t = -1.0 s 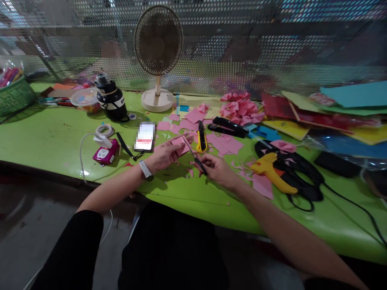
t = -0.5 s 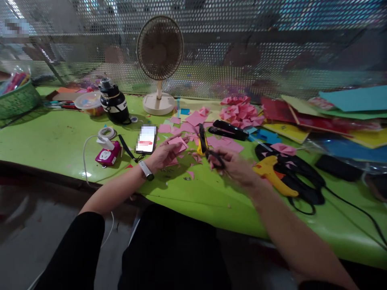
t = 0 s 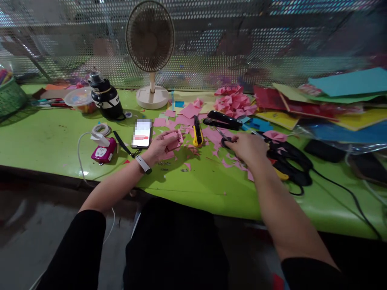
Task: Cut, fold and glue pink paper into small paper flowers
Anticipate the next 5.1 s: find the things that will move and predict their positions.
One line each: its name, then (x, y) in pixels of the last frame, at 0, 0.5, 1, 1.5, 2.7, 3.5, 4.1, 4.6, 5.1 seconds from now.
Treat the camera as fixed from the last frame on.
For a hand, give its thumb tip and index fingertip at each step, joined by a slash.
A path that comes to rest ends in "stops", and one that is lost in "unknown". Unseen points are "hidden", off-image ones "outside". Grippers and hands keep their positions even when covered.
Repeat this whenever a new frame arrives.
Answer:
black-handled scissors: (225, 139) hidden hidden hidden hidden hidden (237, 148) stops
small pink paper square: (174, 140) (172, 147) (170, 155) stops
thin pink paper strip: (181, 137) (182, 141) (180, 134) (181, 133) (183, 138) (181, 142) (192, 133) (196, 131) (188, 137)
left hand: (177, 136)/(177, 132) (184, 143)/(183, 135) (181, 136)/(181, 133) (181, 136)/(183, 131) (184, 141)/(180, 135) (182, 139)/(183, 136) (183, 139)/(184, 135) (185, 140)/(185, 141) (184, 139)/(184, 139)
right hand: (223, 142)/(229, 146) (202, 138)/(200, 138) (194, 134)/(197, 137) (200, 130)/(202, 132) (205, 139)/(203, 139) (194, 142)/(194, 143) (192, 137)/(193, 137) (195, 133)/(194, 133) (189, 139)/(189, 140)

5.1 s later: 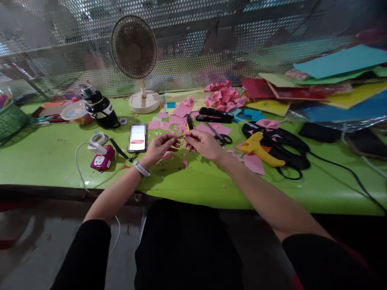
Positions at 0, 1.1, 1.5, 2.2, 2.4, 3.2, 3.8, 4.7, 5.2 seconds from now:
right hand: (181, 139)/(182, 140) (179, 144)/(182, 147) (178, 145)/(178, 146) stops

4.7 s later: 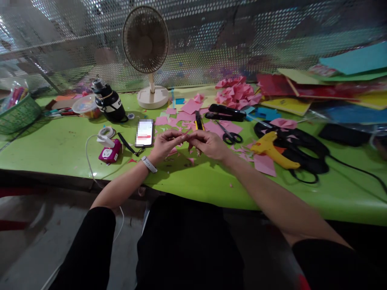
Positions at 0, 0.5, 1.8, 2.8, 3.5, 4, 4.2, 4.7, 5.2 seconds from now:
thin pink paper strip: (187, 137) (187, 136) (186, 136) (178, 129) (185, 139) (192, 131) (193, 129) (192, 133) (184, 132)
left hand: (187, 139)/(184, 137) (186, 138)/(183, 137) (186, 137)/(183, 136) (180, 130)/(176, 132) (184, 136)/(180, 142) (187, 136)/(188, 139) (190, 138)/(190, 140) (191, 137)/(190, 139) (183, 133)/(183, 134)
right hand: (186, 141)/(183, 141) (187, 139)/(185, 140) (185, 141)/(183, 142) (189, 139)/(189, 141) (187, 143)/(188, 148) (192, 131)/(191, 132) (193, 129)/(192, 132) (192, 130)/(190, 133) (192, 135)/(192, 130)

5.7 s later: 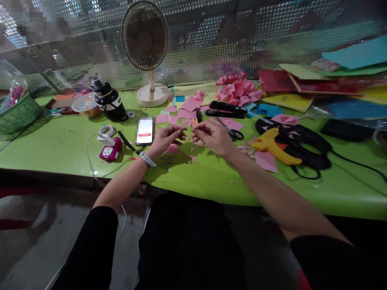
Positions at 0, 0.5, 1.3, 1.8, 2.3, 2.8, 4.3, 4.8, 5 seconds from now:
thin pink paper strip: (186, 129) (189, 134) (189, 136) (187, 135) (187, 134) (187, 135) (187, 135) (186, 133) (183, 126)
left hand: (184, 130)/(185, 130) (187, 136)/(188, 134) (188, 137)/(187, 138) (187, 135)/(184, 137) (187, 136)/(186, 134) (188, 136)/(184, 136) (187, 137)/(184, 136) (187, 136)/(185, 135) (181, 129)/(179, 128)
right hand: (192, 132)/(191, 131) (189, 136)/(191, 137) (187, 139)/(189, 142) (186, 140)/(187, 141) (186, 137)/(185, 140) (186, 139)/(184, 140) (186, 139)/(183, 141) (186, 138)/(182, 140) (187, 135)/(185, 139)

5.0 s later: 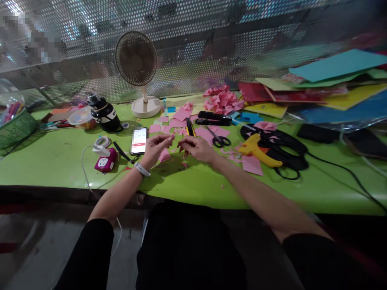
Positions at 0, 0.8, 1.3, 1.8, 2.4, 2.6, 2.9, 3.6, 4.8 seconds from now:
thin pink paper strip: (174, 136) (170, 135) (179, 142) (183, 145) (180, 145) (180, 145) (180, 146) (181, 143) (183, 148)
left hand: (172, 139)/(171, 138) (171, 136)/(169, 137) (180, 145)/(179, 143) (181, 148)/(182, 148) (180, 149)/(177, 148) (178, 150)/(178, 149) (179, 150)/(178, 149) (179, 147)/(178, 147) (182, 149)/(178, 150)
right hand: (178, 144)/(177, 147) (203, 138)/(200, 140) (187, 140)/(184, 143) (185, 145)/(180, 144) (184, 147)/(179, 145) (184, 147)/(177, 143) (184, 148)/(177, 147) (184, 145)/(177, 143) (184, 151)/(173, 148)

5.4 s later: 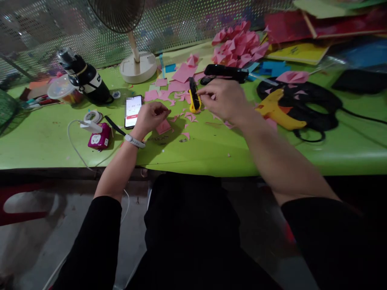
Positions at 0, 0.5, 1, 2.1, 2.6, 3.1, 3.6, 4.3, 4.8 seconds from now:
thin pink paper strip: (169, 112) (161, 109) (157, 102) (187, 116) (183, 113) (185, 117) (182, 116) (179, 111) (157, 95)
left hand: (168, 113)/(167, 114) (160, 109)/(158, 111) (157, 101)/(155, 107) (184, 117)/(182, 119) (184, 115)/(179, 116) (184, 125)/(181, 126) (182, 125)/(181, 124) (177, 110)/(177, 109) (156, 94)/(156, 94)
right hand: (204, 96)/(195, 95) (244, 80)/(242, 78) (250, 84)/(246, 86) (199, 116)/(200, 114) (179, 116)/(182, 116) (182, 106)/(189, 113) (177, 108)/(186, 117) (186, 97)/(191, 107) (206, 101)/(205, 99)

